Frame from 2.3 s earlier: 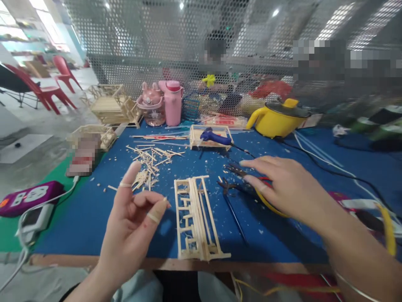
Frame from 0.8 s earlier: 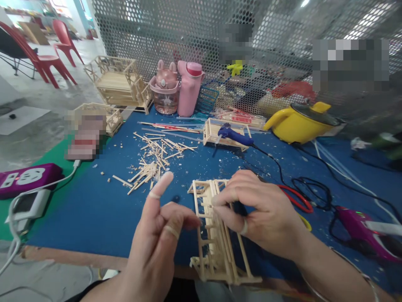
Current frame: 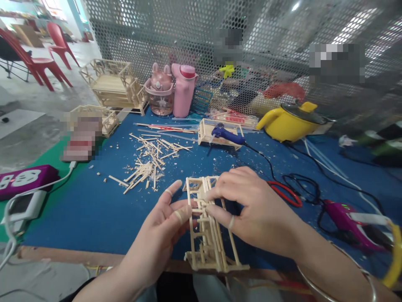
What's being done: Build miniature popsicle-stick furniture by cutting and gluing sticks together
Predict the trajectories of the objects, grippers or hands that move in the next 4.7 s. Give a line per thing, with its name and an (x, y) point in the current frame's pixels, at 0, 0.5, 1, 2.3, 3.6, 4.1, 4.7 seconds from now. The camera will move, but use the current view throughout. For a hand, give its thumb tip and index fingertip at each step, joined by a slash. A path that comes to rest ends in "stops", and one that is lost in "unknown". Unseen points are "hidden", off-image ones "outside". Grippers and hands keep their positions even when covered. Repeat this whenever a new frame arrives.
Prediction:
miniature wooden stick bench frame: (210, 226) (211, 226) (211, 226) (211, 227) (210, 241) (215, 231) (218, 238)
short wooden stick piece: (203, 204) (195, 196) (193, 196) hidden (283, 220) (258, 205) (193, 213)
left hand: (195, 201)/(183, 182) (194, 198)/(182, 179) (193, 196)/(180, 176) (188, 196)/(182, 181) (188, 217)/(184, 205) (199, 209)/(196, 193) (203, 216)/(205, 217)
right hand: (209, 202)/(208, 206) (201, 191)/(203, 200) (198, 190)/(198, 200) (198, 189)/(202, 202) (295, 219)/(282, 207) (263, 209)/(253, 202) (201, 230)/(197, 222)

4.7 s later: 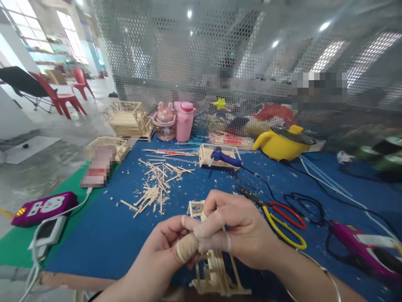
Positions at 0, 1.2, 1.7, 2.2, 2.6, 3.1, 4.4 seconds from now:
scissors with red and yellow handles: (271, 212) (269, 211) (288, 229) (244, 231) (260, 214) (274, 218) (244, 231)
short wooden stick piece: (195, 234) hidden (197, 214) (209, 215) (219, 219) (223, 226) (212, 212)
left hand: (202, 236)/(205, 238) (195, 243)/(186, 234) (202, 223)/(187, 208) (215, 215)/(203, 205) (222, 220)/(218, 219) (223, 228)/(208, 209) (211, 214)/(191, 195)
right hand: (200, 246)/(198, 242) (277, 220)/(267, 206) (271, 230)/(266, 208) (220, 237)/(224, 211) (223, 218)/(227, 199) (232, 218)/(235, 195) (218, 248)/(225, 206)

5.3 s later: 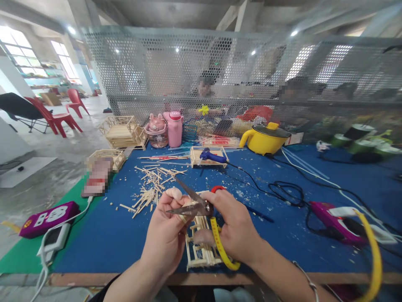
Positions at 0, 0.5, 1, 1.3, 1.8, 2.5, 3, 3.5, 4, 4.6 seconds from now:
scissors with red and yellow handles: (212, 215) (237, 188) (218, 188) stops
short wooden stick piece: (191, 198) (191, 201) (180, 216) (183, 214) (188, 226) (187, 231) (186, 220) (187, 219) (186, 207) (187, 208)
left hand: (194, 202)/(179, 200) (185, 200)/(170, 198) (177, 223)/(169, 219) (178, 231)/(178, 221) (178, 249)/(182, 232) (177, 246)/(179, 227) (185, 218)/(175, 203) (181, 214)/(178, 200) (178, 209)/(176, 200) (182, 207)/(179, 197)
right hand: (192, 236)/(198, 197) (222, 194)/(231, 183) (210, 195)/(207, 196) (184, 210)/(184, 211) (182, 223)/(183, 227) (187, 235)/(192, 237) (187, 219)/(184, 219) (190, 217)/(187, 220) (188, 204)/(191, 211) (191, 201)/(197, 211)

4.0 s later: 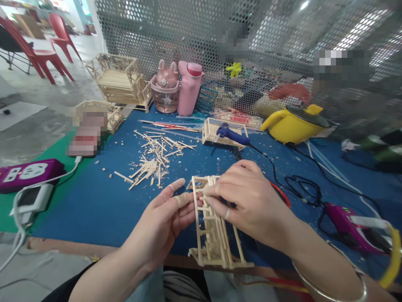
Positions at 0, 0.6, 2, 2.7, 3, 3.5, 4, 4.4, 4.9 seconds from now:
left hand: (189, 194)/(185, 180) (195, 193)/(189, 177) (201, 195)/(196, 178) (211, 195)/(185, 172) (207, 194)/(185, 173) (208, 194)/(184, 173) (196, 196)/(186, 175) (191, 191)/(185, 174) (193, 195)/(188, 178)
right hand: (206, 192)/(208, 200) (210, 189)/(215, 200) (213, 193)/(214, 203) (216, 188)/(207, 192) (212, 189)/(207, 197) (211, 190)/(203, 196) (211, 190)/(203, 196) (212, 190)/(200, 191) (212, 194)/(203, 200)

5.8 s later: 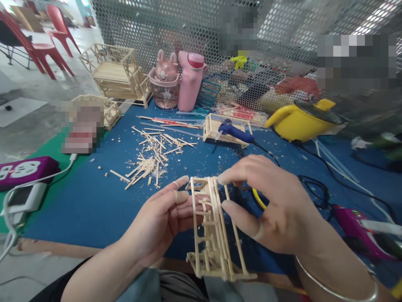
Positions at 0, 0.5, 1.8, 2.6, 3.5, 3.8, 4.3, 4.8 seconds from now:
miniature wooden stick bench frame: (215, 230) (216, 229) (216, 231) (216, 231) (216, 231) (223, 225) (225, 229) (225, 229)
short wooden stick piece: (216, 188) (235, 180) hidden (241, 184) (242, 181) (220, 180) (219, 183) (211, 181)
left hand: (190, 195)/(188, 179) (190, 197)/(187, 178) (164, 188)/(150, 164) (168, 178)/(168, 182) (196, 166)/(185, 198) (208, 166)/(202, 190) (222, 181)/(211, 195) (212, 174)/(204, 190)
right hand: (227, 199)/(222, 187) (251, 180)/(235, 184) (242, 179)/(240, 147) (243, 181)/(243, 186) (248, 176)/(244, 178) (225, 176)/(221, 181) (223, 178)/(218, 184) (217, 180)/(215, 181)

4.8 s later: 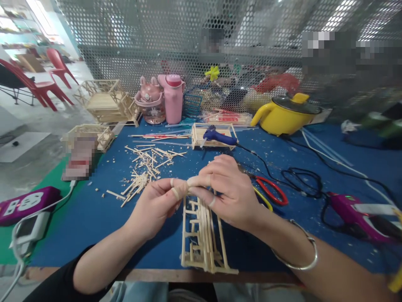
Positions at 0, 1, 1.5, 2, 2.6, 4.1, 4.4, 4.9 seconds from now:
short wooden stick piece: (188, 188) (191, 195) (192, 198) (193, 199) (197, 198) (190, 196) stops
left hand: (188, 182)/(186, 198) (187, 188)/(179, 176) (191, 196)/(181, 176) (193, 194)/(182, 176) (200, 195)/(182, 173) (191, 191)/(182, 173) (190, 194)/(182, 173) (186, 192)/(183, 175)
right hand: (191, 187)/(191, 188) (199, 191)/(202, 204) (200, 193)/(205, 210) (204, 202)/(206, 215) (208, 189)/(201, 193) (195, 194)/(189, 200) (195, 193)/(193, 199) (192, 194)/(188, 199)

